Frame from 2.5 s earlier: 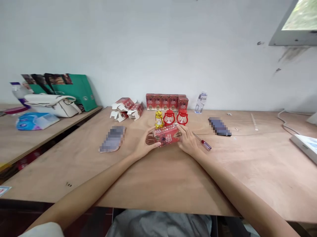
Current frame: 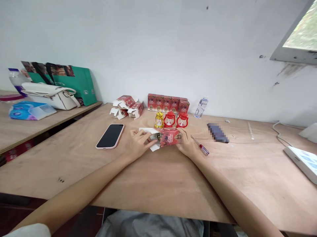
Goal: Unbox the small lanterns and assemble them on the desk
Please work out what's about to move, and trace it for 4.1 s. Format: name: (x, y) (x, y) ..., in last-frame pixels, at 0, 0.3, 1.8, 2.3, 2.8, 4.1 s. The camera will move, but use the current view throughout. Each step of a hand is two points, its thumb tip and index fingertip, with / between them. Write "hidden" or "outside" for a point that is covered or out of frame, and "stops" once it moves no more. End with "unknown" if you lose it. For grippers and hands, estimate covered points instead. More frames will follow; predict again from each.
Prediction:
red lantern carton: (168, 138) (168, 138) hidden (168, 146) (179, 122) (181, 131)
bronze mini lantern: (157, 137) (155, 137) (140, 128) stops
left hand: (157, 140)/(154, 139) (155, 138)/(153, 141) (139, 117)/(138, 117) (175, 141)/(169, 124) (174, 133)/(175, 111) (175, 139)/(174, 132)

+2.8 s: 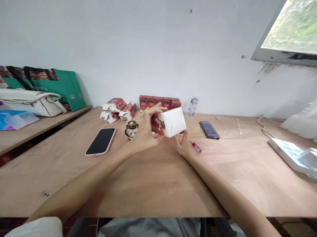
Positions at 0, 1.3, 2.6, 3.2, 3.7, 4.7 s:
red lantern carton: (169, 122) (172, 131) (170, 139) (170, 138) (172, 141) (117, 104)
left hand: (165, 134)/(164, 111) (166, 140)/(165, 133) (166, 138)/(172, 136) (158, 138)/(172, 136) (166, 141)/(167, 143) (120, 105)/(122, 105)
right hand: (174, 135)/(178, 125) (170, 137)/(180, 127) (170, 140)/(176, 128) (174, 139)/(172, 129) (172, 140)/(168, 135) (173, 141)/(168, 134)

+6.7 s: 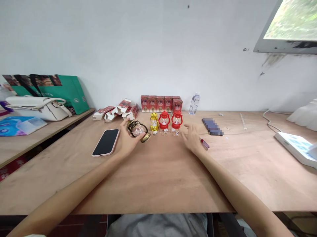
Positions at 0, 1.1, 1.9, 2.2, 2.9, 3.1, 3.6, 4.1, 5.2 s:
bronze mini lantern: (138, 130) (163, 149) (162, 132) (160, 142) (158, 137) (157, 136) (154, 140) (158, 140) (160, 139)
left hand: (145, 133)/(129, 119) (160, 150)/(156, 146) (160, 133)/(157, 128) (155, 136)/(156, 136) (154, 130)/(153, 132) (152, 128)/(150, 132) (144, 130)/(146, 137) (148, 136)/(144, 135) (147, 133)/(141, 132)
right hand: (181, 132)/(183, 127) (173, 135)/(181, 128) (173, 129)/(180, 124) (168, 132)/(174, 121) (164, 131)/(161, 126) (162, 130)/(159, 125) (168, 135)/(168, 132) (163, 140)/(167, 138) (168, 135)/(168, 136)

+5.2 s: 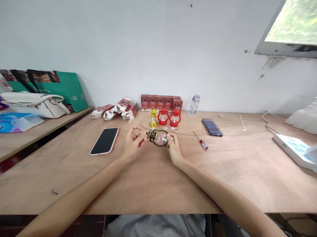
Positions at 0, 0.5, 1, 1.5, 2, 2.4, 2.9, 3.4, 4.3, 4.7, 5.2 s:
bronze mini lantern: (160, 138) (162, 138) (154, 147) (155, 146) (163, 136) (167, 135) (166, 134) (155, 140) (152, 139) (152, 138) (126, 134)
thin wire lantern handle: (140, 134) (152, 143) (147, 140) (141, 137) (140, 140) (144, 124) stops
left hand: (147, 133)/(141, 131) (157, 143)/(153, 141) (149, 135)/(146, 139) (146, 132)/(142, 135) (138, 131)/(135, 134) (141, 126)/(143, 123) (145, 131)/(146, 127) (147, 133)/(148, 133) (144, 137)/(145, 133) (146, 132)/(145, 132) (135, 134)/(136, 132)
right hand: (168, 134)/(167, 136) (167, 137)/(170, 135) (162, 138)/(162, 142) (162, 137)/(160, 142) (173, 133)/(171, 137) (175, 133)/(173, 134) (174, 132)/(171, 133) (160, 143)/(162, 137) (161, 141)/(162, 143) (162, 139)/(165, 142) (146, 131)/(145, 133)

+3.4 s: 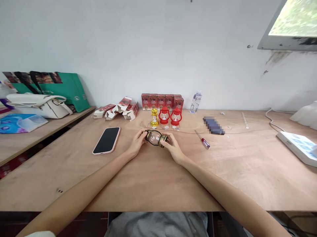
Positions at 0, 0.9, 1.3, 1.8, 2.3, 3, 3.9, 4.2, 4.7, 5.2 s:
bronze mini lantern: (156, 138) (153, 138) (153, 137) (127, 133) (132, 133) (139, 135) (139, 139) (139, 139) (135, 134) (131, 129)
white battery cover: hidden hidden hidden (124, 133) (131, 133) (143, 135) (142, 142) (143, 143) (144, 140) (150, 125)
left hand: (148, 132)/(149, 132) (145, 136)/(146, 132) (147, 131)/(146, 131) (136, 133)/(137, 131) (134, 131)/(136, 131) stops
right hand: (161, 141)/(163, 135) (162, 139)/(163, 142) (163, 138)/(166, 141) (147, 130)/(146, 132) (145, 126)/(144, 127) (148, 136)/(147, 137) (145, 140)/(145, 142) (145, 140)/(145, 142) (146, 138)/(145, 139) (150, 124)/(150, 125)

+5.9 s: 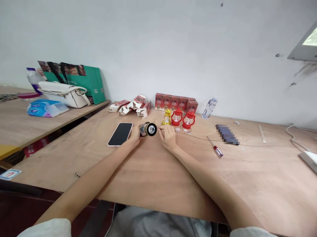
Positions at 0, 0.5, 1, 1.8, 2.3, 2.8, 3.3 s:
right hand: (159, 129)/(158, 129) (157, 135)/(154, 135) (156, 137)/(156, 137) stops

